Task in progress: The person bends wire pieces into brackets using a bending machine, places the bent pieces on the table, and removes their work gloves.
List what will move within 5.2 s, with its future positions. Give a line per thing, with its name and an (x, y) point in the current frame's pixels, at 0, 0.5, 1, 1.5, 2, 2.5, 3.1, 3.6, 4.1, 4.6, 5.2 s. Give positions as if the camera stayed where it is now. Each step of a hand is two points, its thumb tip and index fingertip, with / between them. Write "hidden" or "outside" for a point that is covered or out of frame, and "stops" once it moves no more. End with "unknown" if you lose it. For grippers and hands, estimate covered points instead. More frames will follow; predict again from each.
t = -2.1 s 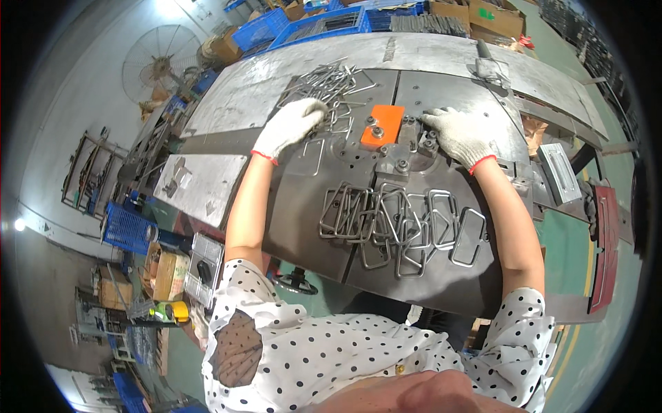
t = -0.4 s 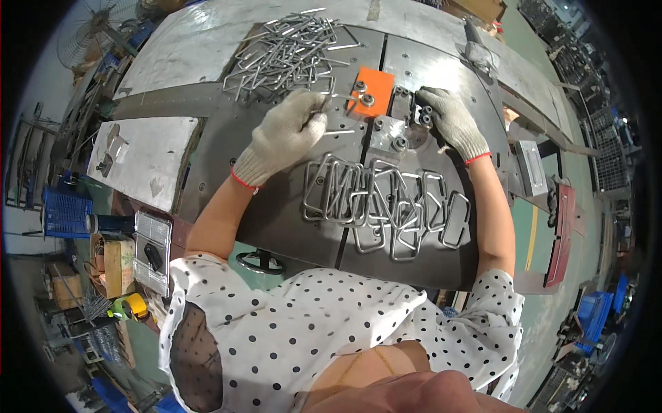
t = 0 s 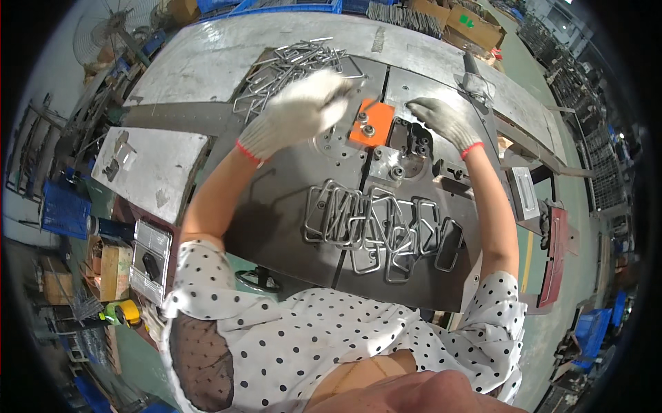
bent steel wire bracket: (403, 136) (391, 133) (426, 221) (461, 246) stops
bent steel wire bracket: (352, 95) (383, 46) (419, 93) (408, 115) (399, 124) (408, 130) (409, 132) stops
left hand: (343, 104)/(348, 87) (363, 55)/(366, 43) (396, 96)/(401, 85) (397, 85)/(398, 77) (391, 74)/(396, 70) (404, 93)/(412, 90) (416, 117)/(424, 118) (406, 124)/(415, 122) (412, 124)/(420, 123) stops
right hand: (410, 107)/(410, 106) (380, 108)/(397, 116) (425, 214)/(436, 210) (429, 103)/(424, 99) (409, 113)/(407, 107) (426, 135)/(417, 120) (420, 138)/(411, 124) stops

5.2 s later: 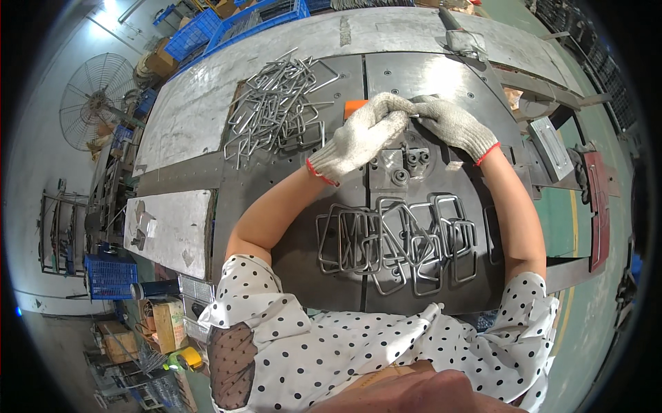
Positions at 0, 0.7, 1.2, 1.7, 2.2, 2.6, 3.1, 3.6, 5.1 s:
bent steel wire bracket: (408, 124) (408, 127) (410, 127) (411, 127) (412, 127) (409, 127) (404, 124) (391, 127) hidden
bent steel wire bracket: hidden hidden hidden hidden hidden hidden (271, 119) (312, 120) (330, 136)
left hand: (401, 117)/(411, 113) (298, 77)/(304, 67) (313, 110)/(317, 103) (280, 116)/(282, 108) (343, 147)/(347, 128) (289, 144)/(289, 127) (265, 113)/(262, 108) (290, 111)/(291, 89) (309, 119)/(316, 94)
right hand: (422, 122)/(406, 110) (425, 122)/(408, 110) (424, 122)/(408, 107) (424, 120)/(410, 107) (426, 122)/(410, 108) (423, 121)/(408, 106) (422, 120)/(405, 105) (369, 113)/(393, 106) (498, 230)/(507, 200)

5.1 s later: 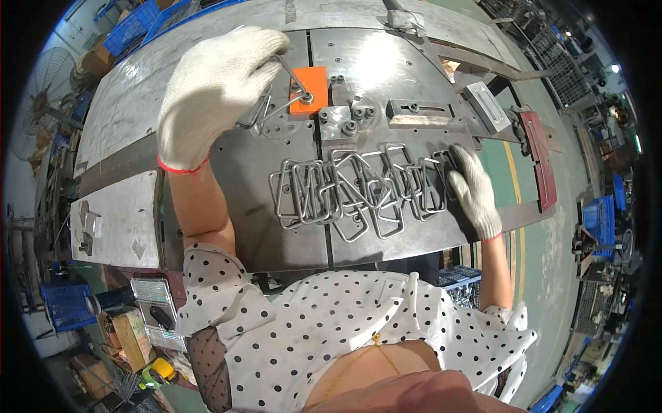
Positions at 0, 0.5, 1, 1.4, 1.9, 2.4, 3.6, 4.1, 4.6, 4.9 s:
bent steel wire bracket: (446, 176) (427, 180) stops
bent steel wire bracket: (291, 83) (347, 71) (343, 64) (340, 74) (356, 87) hidden hidden hidden hidden hidden
left hand: (272, 66)/(279, 45) (331, 60)/(341, 46) (338, 57)/(351, 47) (315, 51)/(325, 42) (333, 48)/(339, 45) (368, 75)/(372, 77) (360, 70)/(364, 73) (357, 76)/(361, 77) (361, 75)/(366, 77) (361, 73)/(366, 75)
right hand: (446, 175)/(451, 148) (429, 105)/(418, 87) (354, 62)/(338, 52) (350, 63)/(338, 61) (368, 81)/(354, 66) (362, 88)/(354, 76) (363, 90)/(347, 76) stops

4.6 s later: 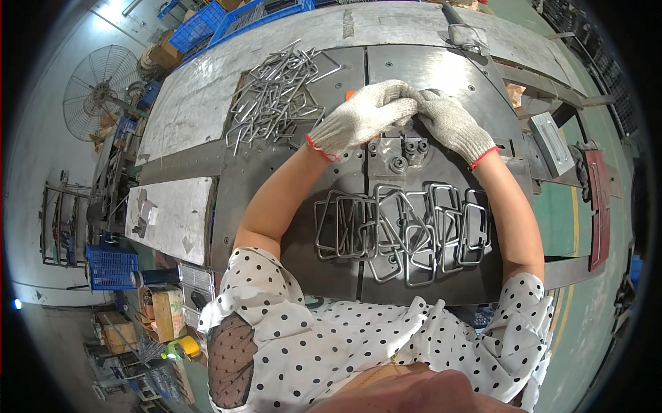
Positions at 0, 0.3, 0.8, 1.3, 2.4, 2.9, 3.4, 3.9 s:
bent steel wire bracket: hidden hidden hidden (407, 118) (407, 119) (401, 107) (394, 121) (454, 162)
bent steel wire bracket: hidden hidden hidden hidden (302, 97) (307, 92) (323, 90) (388, 80)
left hand: (414, 105)/(420, 106) (413, 103)/(420, 104) (413, 103)/(420, 104) (324, 49)/(335, 44) (288, 91)/(291, 80) (293, 86)/(300, 73) (309, 93)/(317, 76) (374, 83)/(386, 70)
right hand: (424, 115)/(407, 101) (424, 116)/(407, 100) (426, 116)/(406, 101) (429, 115)/(411, 96) (428, 114)/(411, 96) (384, 93)/(396, 89) (374, 98)/(399, 99) (440, 163)/(446, 142)

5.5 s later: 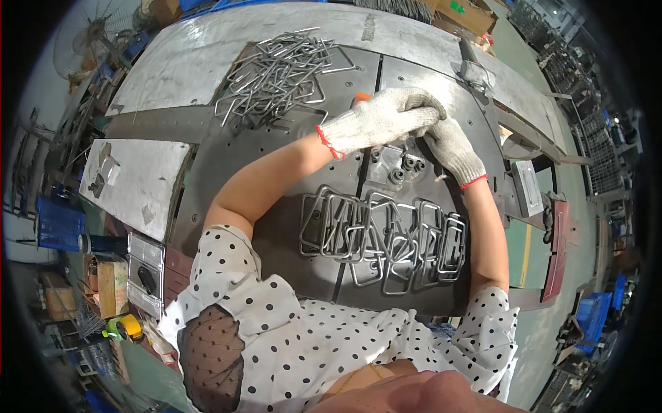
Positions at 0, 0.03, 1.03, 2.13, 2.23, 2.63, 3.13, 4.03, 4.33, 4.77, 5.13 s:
left hand: (436, 115)/(441, 118) (437, 116)/(441, 120) (433, 120)/(432, 129) (438, 123)/(441, 126) (437, 122)/(440, 125) (437, 124)/(441, 127) (438, 124)/(442, 126) (437, 126)/(439, 126) (438, 125)/(442, 126) (417, 97)/(422, 95) (275, 123)/(286, 113)
right hand: (424, 134)/(415, 122) (424, 135)/(415, 123) (423, 135)/(411, 123) (423, 134)/(416, 119) (425, 135)/(419, 121) (430, 137)/(423, 126) (438, 136)/(424, 121) (434, 134)/(422, 115) (432, 133)/(421, 114) (425, 132)/(415, 114) (423, 132)/(411, 115)

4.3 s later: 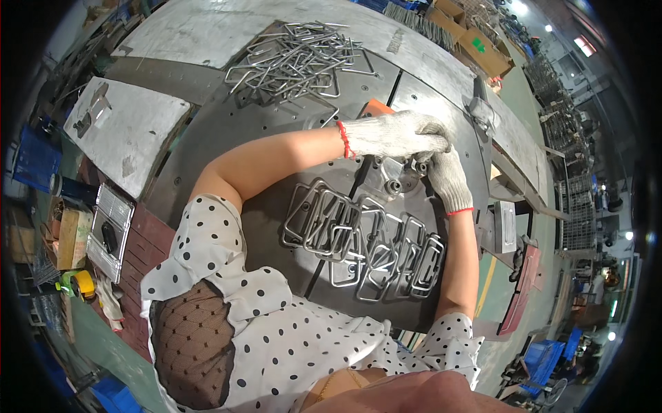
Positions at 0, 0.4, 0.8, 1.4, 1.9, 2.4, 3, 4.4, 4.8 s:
bent steel wire bracket: hidden (407, 150) (401, 145) (399, 144) (400, 144) (390, 137) (414, 179) hidden hidden
bent steel wire bracket: (323, 109) (315, 111) (310, 113) (278, 37) (258, 17) (391, 52) (415, 105) (441, 131) (407, 138)
left hand: (443, 149)/(444, 151) (434, 118)/(437, 118) (284, 105)/(297, 98) (308, 74)/(311, 72) (291, 50)/(280, 50) (386, 49)/(386, 41) (404, 79)/(410, 68) (428, 97)/(435, 91) (447, 91)/(458, 79)
right hand: (430, 155)/(424, 135) (424, 153)/(418, 134) (422, 152)/(414, 134) (412, 146)/(411, 129) (413, 148)/(412, 131) (392, 121)/(400, 119) (418, 163)/(434, 167) (445, 135)/(450, 128) (416, 135)/(418, 124)

